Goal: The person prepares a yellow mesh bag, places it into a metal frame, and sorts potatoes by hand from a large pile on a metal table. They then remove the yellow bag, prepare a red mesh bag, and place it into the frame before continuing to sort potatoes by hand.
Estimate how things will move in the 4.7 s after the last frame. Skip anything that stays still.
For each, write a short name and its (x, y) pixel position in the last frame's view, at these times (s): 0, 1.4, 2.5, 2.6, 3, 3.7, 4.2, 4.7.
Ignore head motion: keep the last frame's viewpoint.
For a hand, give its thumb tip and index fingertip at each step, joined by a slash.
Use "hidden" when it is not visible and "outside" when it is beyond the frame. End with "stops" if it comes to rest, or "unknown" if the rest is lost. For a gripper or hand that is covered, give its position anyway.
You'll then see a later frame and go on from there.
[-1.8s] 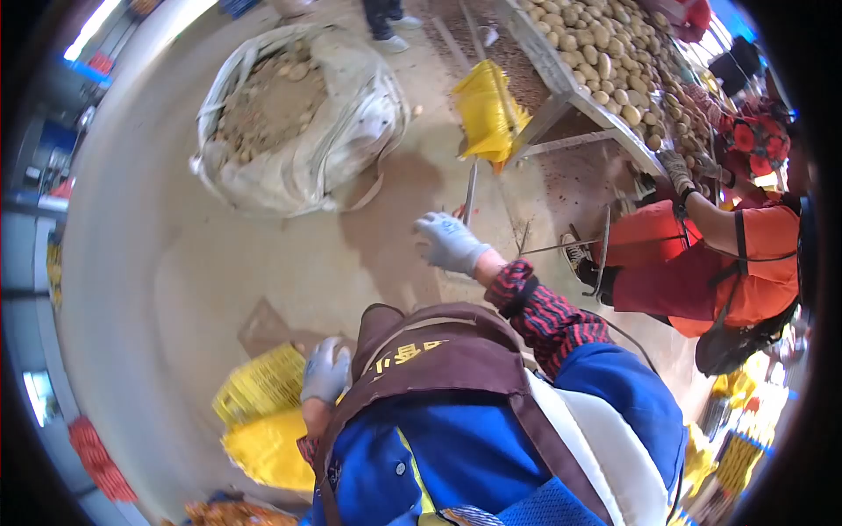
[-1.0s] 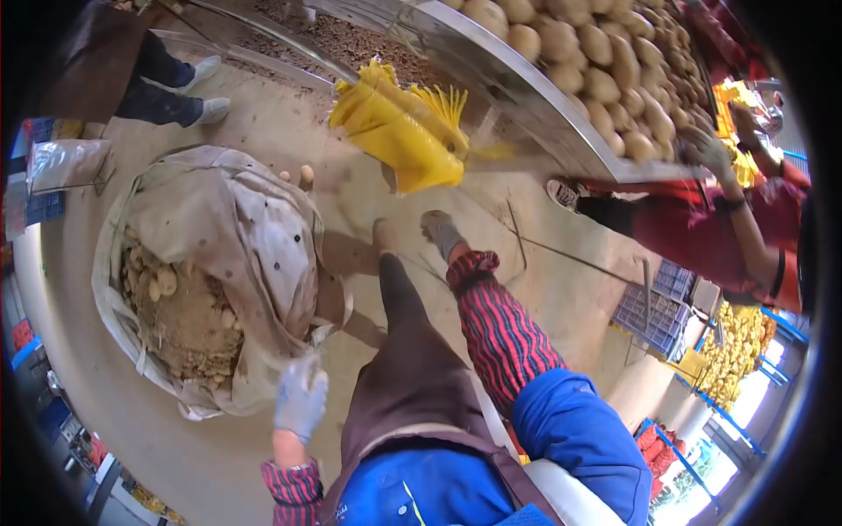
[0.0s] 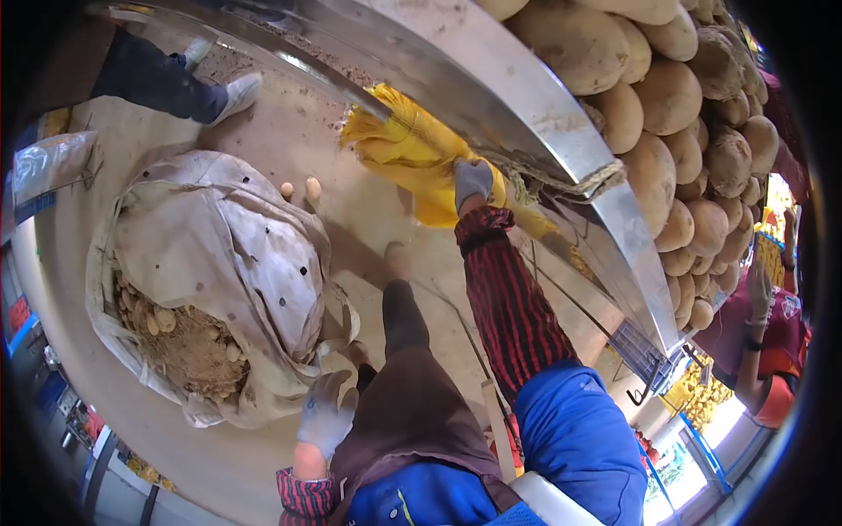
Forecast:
yellow mesh bag: hidden (441, 239) (462, 345) (473, 357) (457, 418) outside (586, 521) (610, 499)
left hand: (351, 392)/(346, 375) (444, 213)/(439, 210) (433, 138)/(432, 121) (432, 173)/(431, 165) (419, 412)/(429, 399) (505, 516)/(522, 481) (600, 507)/(605, 493) (614, 504)/(618, 495)
right hand: (456, 157)/(468, 162) (449, 240)/(451, 228) (464, 392)/(466, 391) (458, 390)/(461, 390) (397, 492)/(404, 481) outside (624, 519)/(633, 514) (627, 507)/(626, 483)

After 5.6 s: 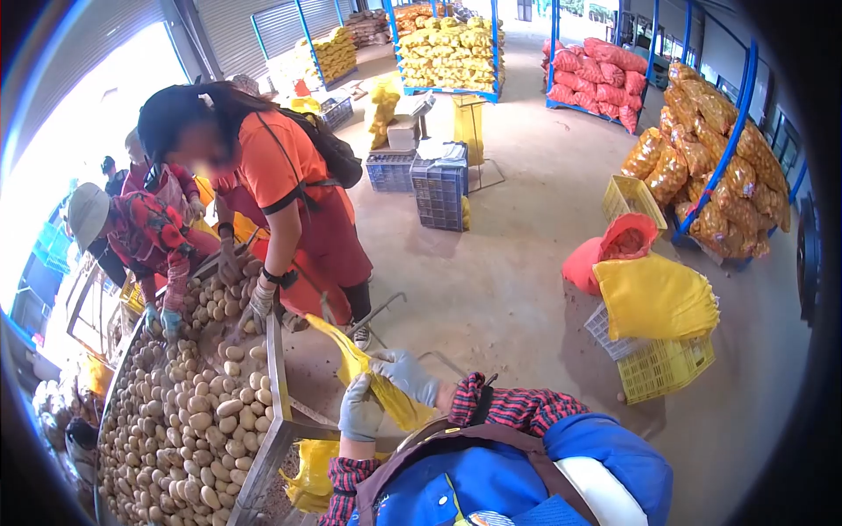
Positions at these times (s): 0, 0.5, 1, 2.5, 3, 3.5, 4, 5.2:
yellow mesh bag: (375, 379) (392, 366) (420, 370) (405, 333) (407, 345) (406, 348) (423, 358) (376, 349)
left hand: (363, 377)/(371, 367) (361, 366)/(377, 354) (396, 351)/(400, 344) (374, 341)/(389, 329) (385, 345)/(398, 335) (356, 338)/(361, 333) (400, 336)/(402, 321) (346, 354)/(349, 347)
right hand: (368, 365)/(363, 364) (396, 343)/(390, 340) (407, 348)/(402, 347) (409, 329)/(408, 340) (410, 334)/(410, 340) (455, 331)/(455, 336) (428, 327)/(411, 293) (394, 315)/(394, 314)

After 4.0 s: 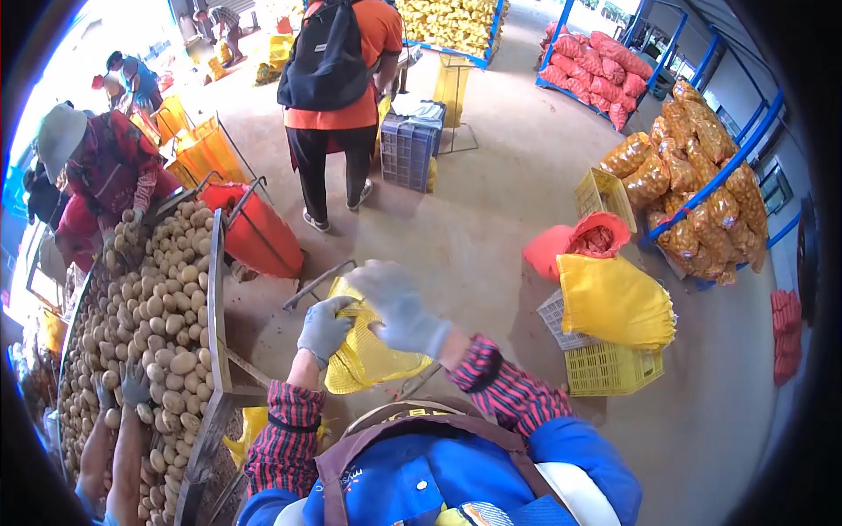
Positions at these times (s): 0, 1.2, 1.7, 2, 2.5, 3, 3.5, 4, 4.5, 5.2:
yellow mesh bag: (368, 348) (321, 316) (328, 317) (327, 317) (333, 326) (334, 328) (335, 335) (344, 352) (339, 344) (304, 361)
left hand: (345, 318)/(348, 301) (289, 320)/(293, 312) (296, 330)/(295, 321) (295, 339)/(293, 322) (333, 389)/(320, 364) (348, 407)/(328, 371) (343, 400)/(320, 373) (349, 397)/(332, 394) (354, 409)/(335, 390) (209, 453)/(193, 439)
right hand: (376, 317)/(361, 279) (343, 281)/(343, 280) (364, 296)/(362, 284) (370, 312)/(351, 306) (403, 350)/(377, 328) (405, 363)/(378, 337) (398, 361)/(383, 344) (398, 357)/(390, 347) (396, 362)/(372, 348) (291, 410)/(293, 400)

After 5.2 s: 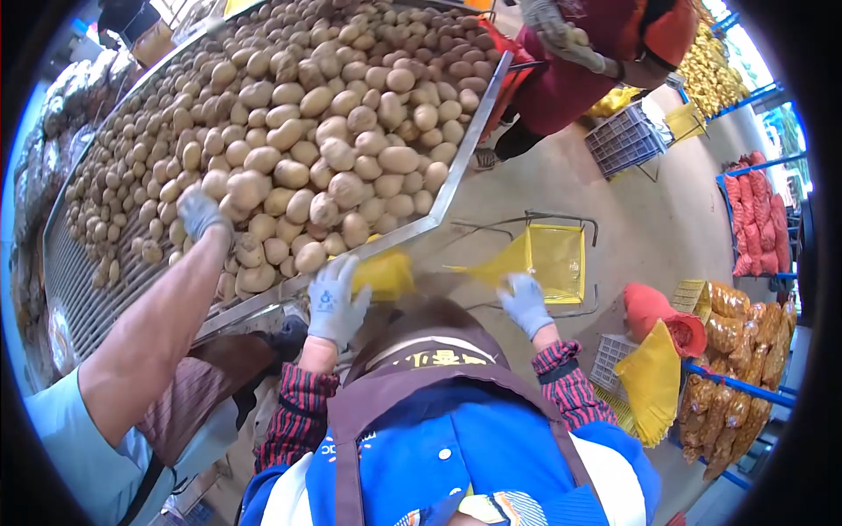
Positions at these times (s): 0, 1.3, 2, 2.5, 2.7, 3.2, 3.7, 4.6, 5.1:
long pale potato: hidden (247, 216) (206, 221) (215, 247) (240, 311) (324, 496) (222, 414) (430, 141) (543, 252)
rounded pale potato: hidden (248, 141) (208, 193) (213, 219) (226, 285) (301, 494) (219, 426) (396, 143) hidden
tan potato: hidden hidden (235, 144) (249, 146) (233, 182) (293, 439) hidden hidden hidden
left hand: (371, 289)/(361, 261) (230, 197)/(255, 170) (191, 204)/(215, 168) (204, 240)/(217, 214) (215, 312)/(225, 277) (313, 508)/(291, 485) (219, 441)/(216, 409) (381, 137)/(399, 138) (357, 161)/(358, 154)
right hand: (491, 293)/(497, 283) (241, 158)/(243, 145) (228, 118)/(226, 134) (246, 155)/(244, 152) (219, 187)/(222, 184) (285, 435)/(280, 432) (216, 414)/(210, 405) (439, 127)/(417, 119) (550, 237)/(548, 239)

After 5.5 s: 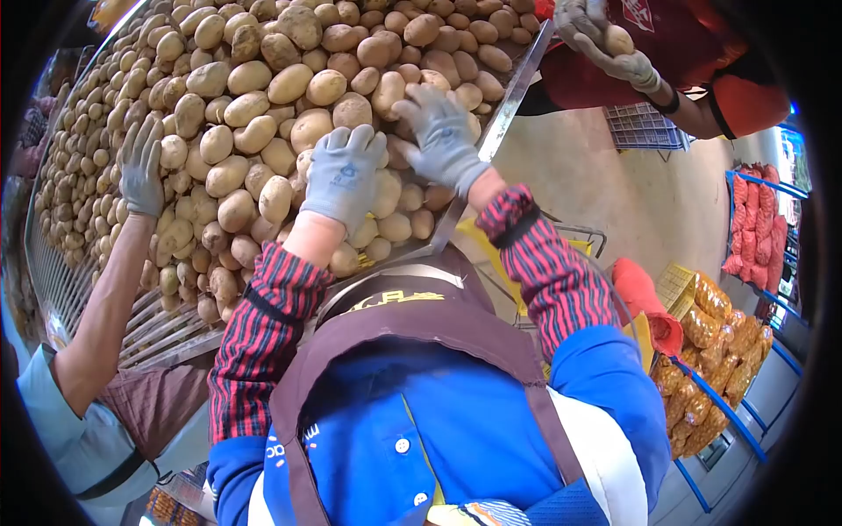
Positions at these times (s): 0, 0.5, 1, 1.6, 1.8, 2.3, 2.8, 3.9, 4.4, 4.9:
oval tan potato: hidden (299, 222) (269, 295) (233, 264) (236, 292) (205, 303) (255, 264) (556, 298) (576, 309) hidden
oblong speckled potato: (388, 95) (388, 95) (285, 244) (232, 233) (223, 261) (202, 274) (247, 194) (538, 238) (566, 258) hidden
plump golden potato: (312, 130) (312, 130) (312, 130) (286, 213) (278, 247) (249, 255) (314, 195) (531, 283) (553, 288) hidden
oval blemished potato: (289, 84) (289, 84) (289, 84) (289, 84) (289, 84) (252, 139) (359, 133) (608, 326) (604, 323) hidden
long tan potato: hidden hidden hidden hidden hidden hidden (405, 117) (632, 348) (622, 341) hidden
left hand: (376, 170)/(381, 136) (275, 182)/(309, 188) (225, 255)/(274, 206) (193, 238)/(231, 184) (188, 267)/(224, 215) (167, 280)/(176, 235) (262, 255)/(253, 185) (587, 236)/(595, 267) (603, 262)/(598, 285) (410, 259)/(408, 234)
right hand: (410, 136)/(404, 110) (387, 117)/(383, 82) (357, 120)/(333, 107) (242, 155)/(244, 138) (255, 146)/(241, 124) (258, 139)/(231, 124) (435, 143)/(370, 113) (638, 370)/(629, 343) (625, 354)/(616, 329) (512, 240)/(516, 223)

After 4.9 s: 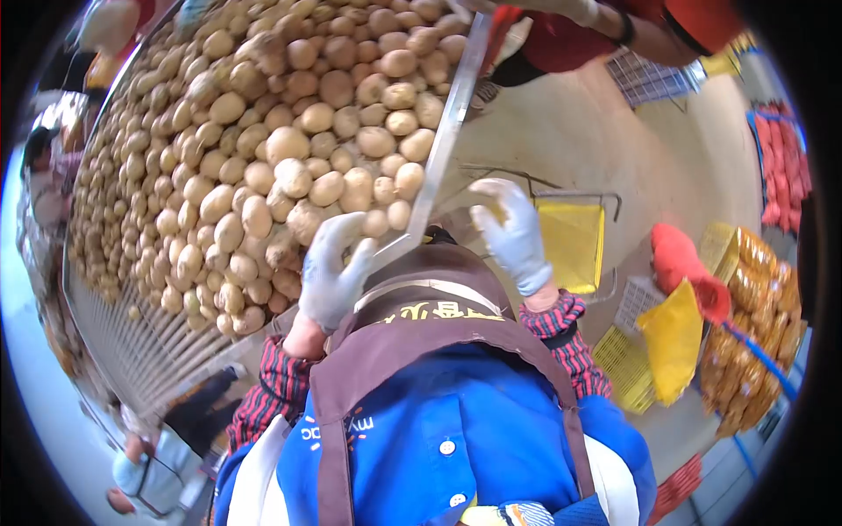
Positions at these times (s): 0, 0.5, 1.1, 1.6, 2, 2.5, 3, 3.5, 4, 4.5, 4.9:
large round potato: (288, 146) (288, 146) (260, 129) (245, 141) (244, 147) (237, 191) (250, 197) (243, 212) (233, 230) (224, 243) (269, 244)
long dirt-patched potato: hidden (265, 54) (265, 54) (265, 54) (265, 54) (262, 54) (297, 47) (222, 142) (222, 174) (202, 190) (259, 169)
smooth oval yellow potato: (228, 108) (228, 108) (228, 108) (228, 108) (228, 108) (228, 108) (228, 108) (228, 108) (228, 108) (215, 118) (276, 116)
left hand: (371, 246)/(367, 222) (265, 267)/(258, 251) (216, 172)/(219, 155) (203, 150)/(229, 126) (207, 156)/(225, 130) (195, 182)/(220, 157) (213, 168)/(237, 145) (204, 171)/(235, 143) (188, 199)/(223, 164) (180, 215)/(201, 179) (219, 192)/(264, 168)
right hand: (482, 210)/(483, 191) (278, 182)/(261, 160) (261, 144)/(232, 108) (216, 165)/(225, 113) (218, 145)/(222, 120) (255, 65)/(248, 37) (274, 63)/(278, 40) (197, 125)/(200, 110) (243, 104)/(244, 84) (218, 124)/(213, 110) (269, 105)/(253, 98)

